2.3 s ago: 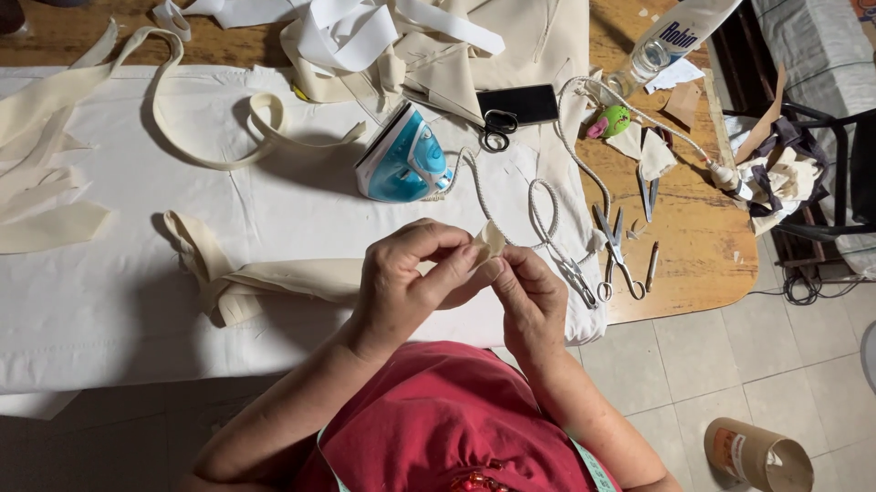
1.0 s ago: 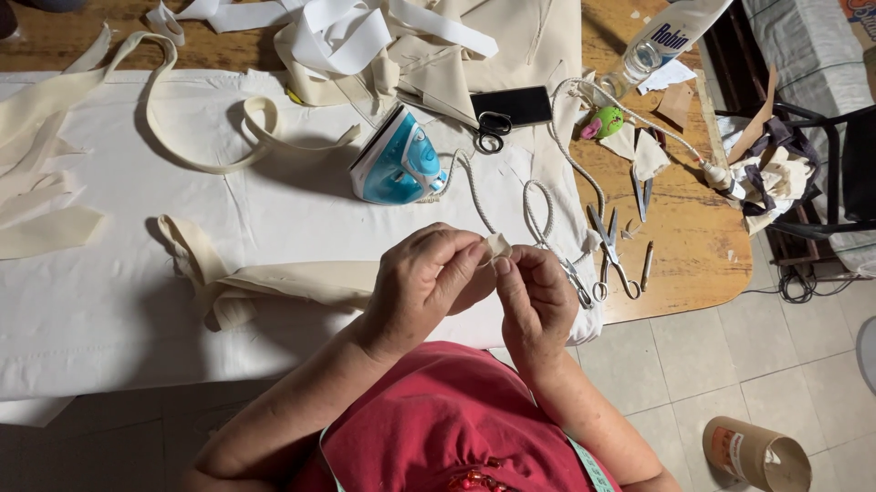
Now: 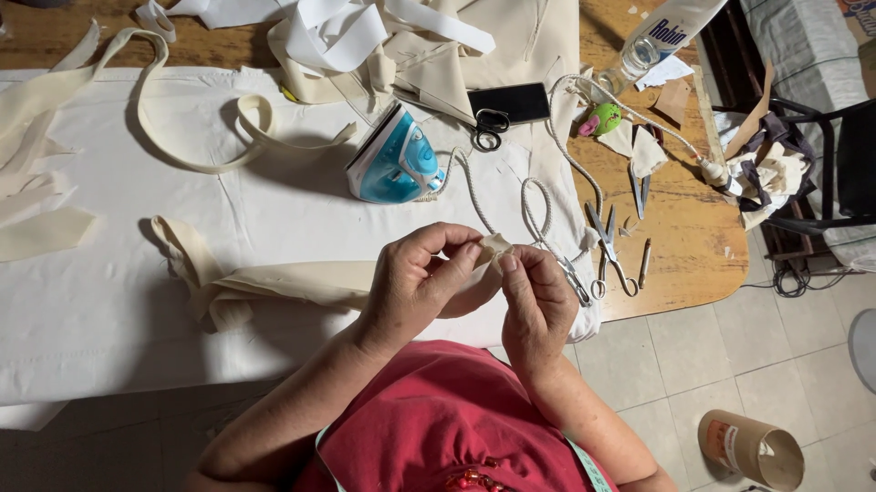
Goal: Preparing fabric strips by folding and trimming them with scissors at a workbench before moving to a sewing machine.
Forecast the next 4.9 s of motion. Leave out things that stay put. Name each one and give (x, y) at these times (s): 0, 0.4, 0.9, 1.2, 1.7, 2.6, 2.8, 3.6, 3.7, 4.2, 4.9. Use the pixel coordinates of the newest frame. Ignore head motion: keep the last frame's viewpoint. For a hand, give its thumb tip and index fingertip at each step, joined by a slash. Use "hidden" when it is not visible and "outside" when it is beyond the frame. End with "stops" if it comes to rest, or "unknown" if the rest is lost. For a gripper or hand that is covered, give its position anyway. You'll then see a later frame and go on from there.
wide cream fabric strip: (290, 280) (285, 280) (280, 279) (279, 282) (278, 284) (281, 283) (282, 282) (284, 281) (284, 281) (285, 281) (241, 297)
left hand: (474, 248)/(482, 247) (466, 247)/(477, 241) (488, 260)/(472, 245) (474, 250)/(469, 238) (469, 244)/(471, 234) (464, 234)/(470, 237) (467, 233)/(472, 236) (468, 225)/(469, 227) (469, 223)/(469, 223) (485, 229)/(485, 228) (451, 282)/(448, 264)
right hand: (504, 254)/(497, 259) (507, 252)/(498, 258) (506, 247)/(494, 251) (492, 250)/(486, 245) (487, 248)/(483, 249) (498, 245)/(488, 248) (500, 246)/(489, 248) (497, 237)/(491, 240) (497, 237)/(491, 239) (484, 251)/(493, 245) (453, 271)/(465, 270)

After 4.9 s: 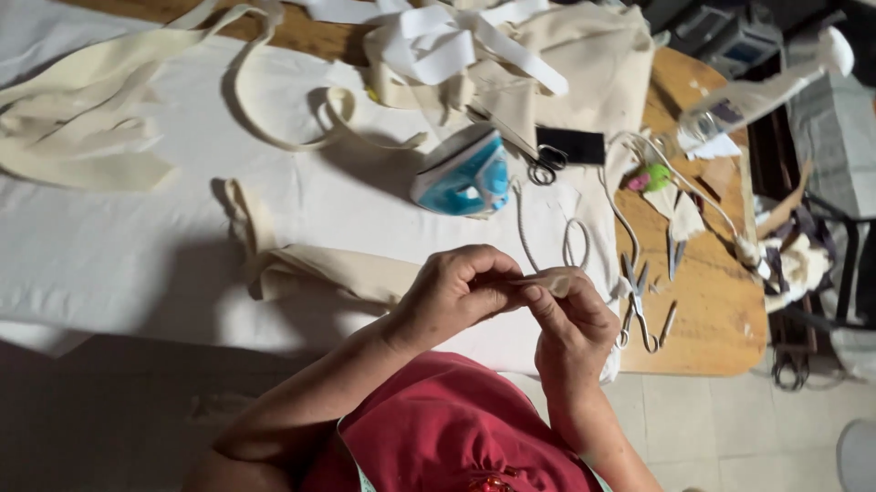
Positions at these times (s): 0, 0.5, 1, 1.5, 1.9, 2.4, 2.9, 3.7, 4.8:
wide cream fabric strip: (326, 269) (250, 265) (214, 261) (235, 269) (335, 276) (375, 318) (342, 294) (342, 292) (348, 297)
long narrow cream fabric strip: (281, 142) (281, 142) (322, 151) (153, 115) (234, 138) (246, 175) (228, 156) (241, 156) (252, 165)
left hand: (522, 297)/(524, 279) (325, 291)/(331, 296) (193, 229)/(209, 243) (229, 202)/(231, 198) (322, 248)/(331, 249) (367, 304)/(342, 239) (343, 258)/(344, 226) (352, 246)/(358, 222) (358, 252)/(354, 255)
right hand: (524, 287)/(534, 289) (340, 269)/(348, 268) (396, 135)/(392, 158) (289, 194)/(288, 166) (335, 270)/(331, 263) (403, 263)/(378, 247) (353, 266)/(373, 212) (345, 222)/(374, 214) (356, 227)/(388, 209)

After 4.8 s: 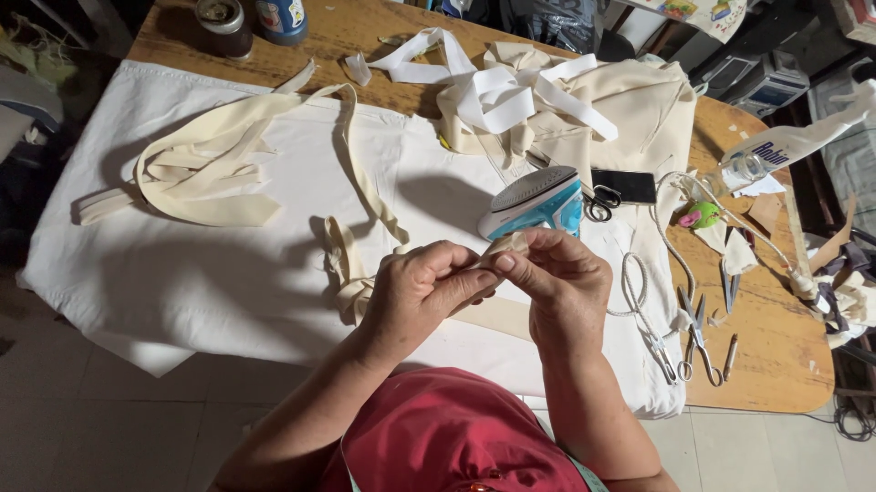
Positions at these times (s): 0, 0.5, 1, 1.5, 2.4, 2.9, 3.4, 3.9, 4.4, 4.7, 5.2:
wide cream fabric strip: (479, 312) (477, 308) (457, 296) (457, 293) (454, 270) (465, 277) (442, 281) (520, 316) (457, 307) (480, 352) (409, 300)
long narrow cream fabric strip: (372, 202) (374, 203) (371, 199) (370, 200) (366, 186) (402, 215) (390, 206) (390, 206) (390, 206) (390, 206) (401, 220)
left hand: (493, 273)/(486, 276) (491, 268)/(490, 270) (479, 255)/(473, 255) (481, 243)/(478, 241) (465, 226)/(464, 233) (440, 136)/(409, 93) (570, 310)/(561, 299) (651, 379)/(641, 380) (601, 378)/(591, 382) (490, 312)/(480, 298) (401, 155)/(379, 127)
right hand: (486, 252)/(508, 238) (485, 253)/(522, 222) (483, 256)/(527, 216) (478, 256)/(520, 224) (493, 233)/(523, 212) (570, 271)/(593, 250) (629, 309)/(637, 292) (700, 371)/(716, 361) (606, 366)/(618, 350) (555, 334)/(564, 327) (496, 313)/(492, 312)

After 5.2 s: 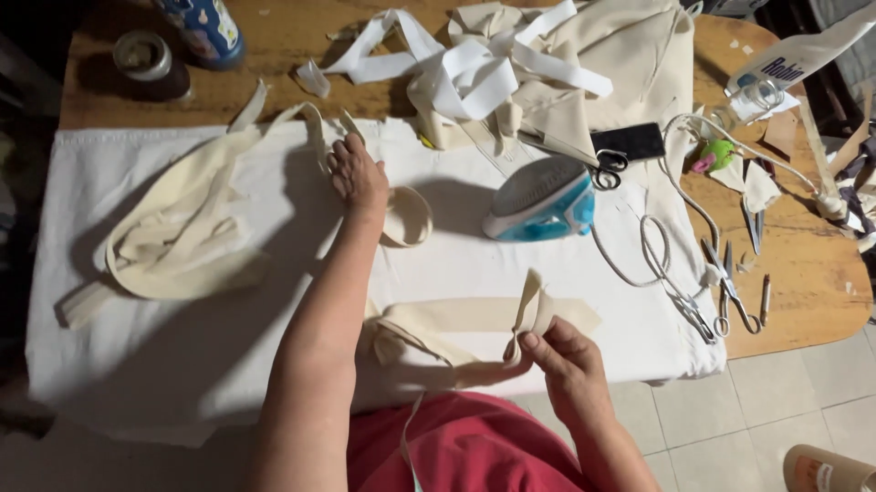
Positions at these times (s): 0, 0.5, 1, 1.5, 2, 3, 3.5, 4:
wide cream fabric strip: (431, 342) (425, 312) (454, 337) (480, 345) (478, 360) (446, 362) (464, 349) (488, 352)
long narrow cream fabric strip: (400, 232) (348, 188) (433, 262) (471, 267) (470, 279) (472, 291) (458, 282) (503, 295)
left hand: (384, 163)/(353, 140) (449, 145)/(448, 146) (614, 311)/(644, 297) (643, 339)/(664, 296) (658, 332)/(680, 325) (661, 346)/(663, 346) (636, 369)/(627, 369) (604, 318)/(653, 314)
right hand: (525, 339)/(520, 337) (523, 318)/(520, 317) (615, 318)/(626, 308) (621, 330)/(643, 314) (595, 335)/(622, 316) (722, 275)/(717, 289) outside/(859, 287) outside

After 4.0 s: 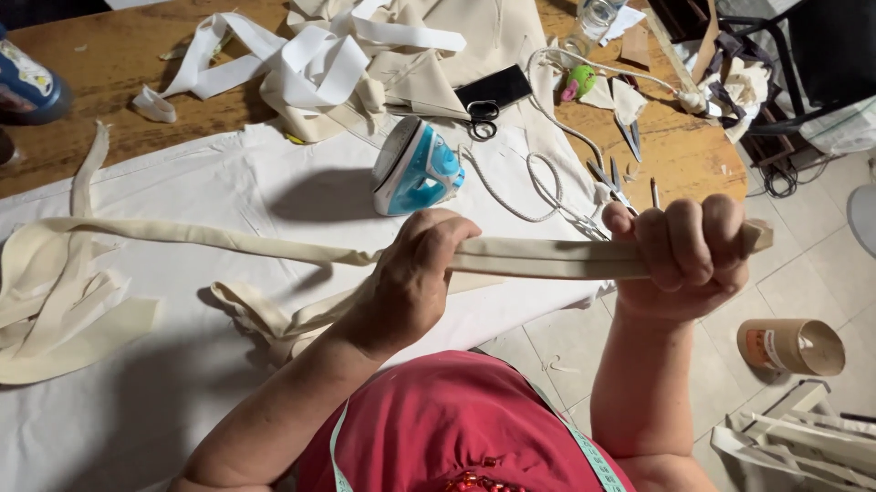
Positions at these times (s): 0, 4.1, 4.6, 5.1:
wide cream fabric strip: (328, 314) (436, 284) (409, 298) (396, 298)
long narrow cream fabric strip: (294, 251) (322, 271) hidden hidden
left hand: (440, 250)/(474, 231) (303, 263)/(316, 223) unknown
right hand: (738, 227)/(717, 263) (687, 150)/(659, 163) (592, 193)/(562, 190) (584, 213)/(551, 195)

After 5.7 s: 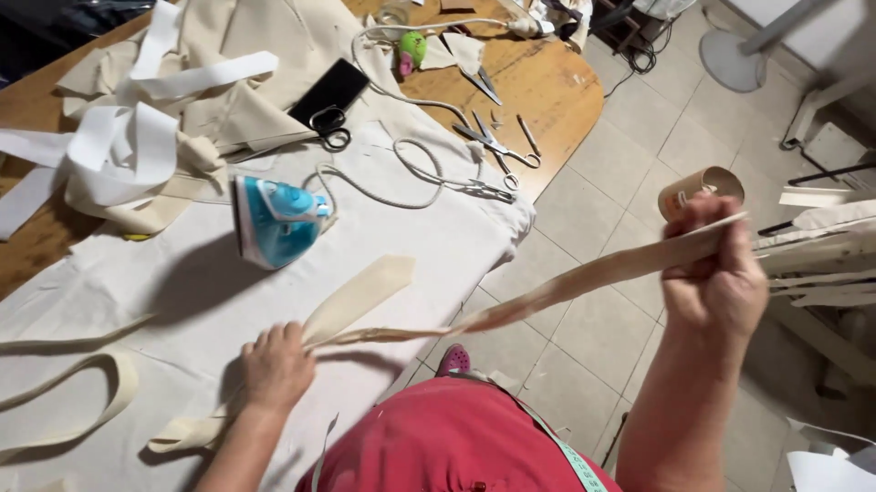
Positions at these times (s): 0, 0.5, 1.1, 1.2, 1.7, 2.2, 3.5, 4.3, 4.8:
wide cream fabric strip: (458, 325) (513, 300) (549, 198) (549, 171) (644, 122) (827, 97) outside outside outside
small metal thread snips: (482, 190) (482, 190) (482, 190) (485, 184) (746, 62) outside outside outside outside
left hand: (312, 354)/(297, 338) (456, 347)/(434, 242) (559, 210)/(558, 237) (559, 190)/(560, 216) (632, 140)/(632, 140) (794, 112)/(821, 92) outside outside outside
right hand: (734, 217)/(722, 201) (581, 222)/(561, 220) (493, 203)/(489, 190) (494, 201)/(490, 188) (651, 132)/(663, 112) (826, 106)/(836, 100) outside outside outside

